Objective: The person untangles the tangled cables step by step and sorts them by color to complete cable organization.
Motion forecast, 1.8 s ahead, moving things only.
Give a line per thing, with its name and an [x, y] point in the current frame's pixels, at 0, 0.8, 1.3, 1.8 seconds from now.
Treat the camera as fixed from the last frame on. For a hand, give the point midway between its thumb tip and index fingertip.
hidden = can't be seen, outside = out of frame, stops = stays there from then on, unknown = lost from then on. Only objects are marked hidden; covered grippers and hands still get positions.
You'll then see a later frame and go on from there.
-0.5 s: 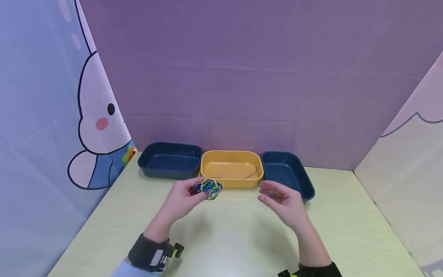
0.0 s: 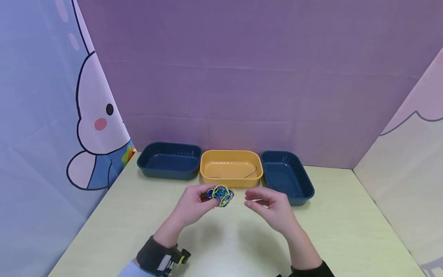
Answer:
tangled bundle of colored wires: [221, 195] [228, 203] [227, 202] [229, 206]
left hand: [219, 191] [228, 197] [227, 197] [230, 201]
right hand: [243, 195] [239, 199] [240, 203] [237, 204]

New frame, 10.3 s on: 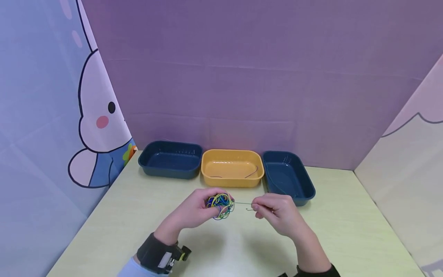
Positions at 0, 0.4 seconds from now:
tangled bundle of colored wires: [221, 205] [213, 201]
left hand: [225, 200] [216, 194]
right hand: [248, 203] [258, 199]

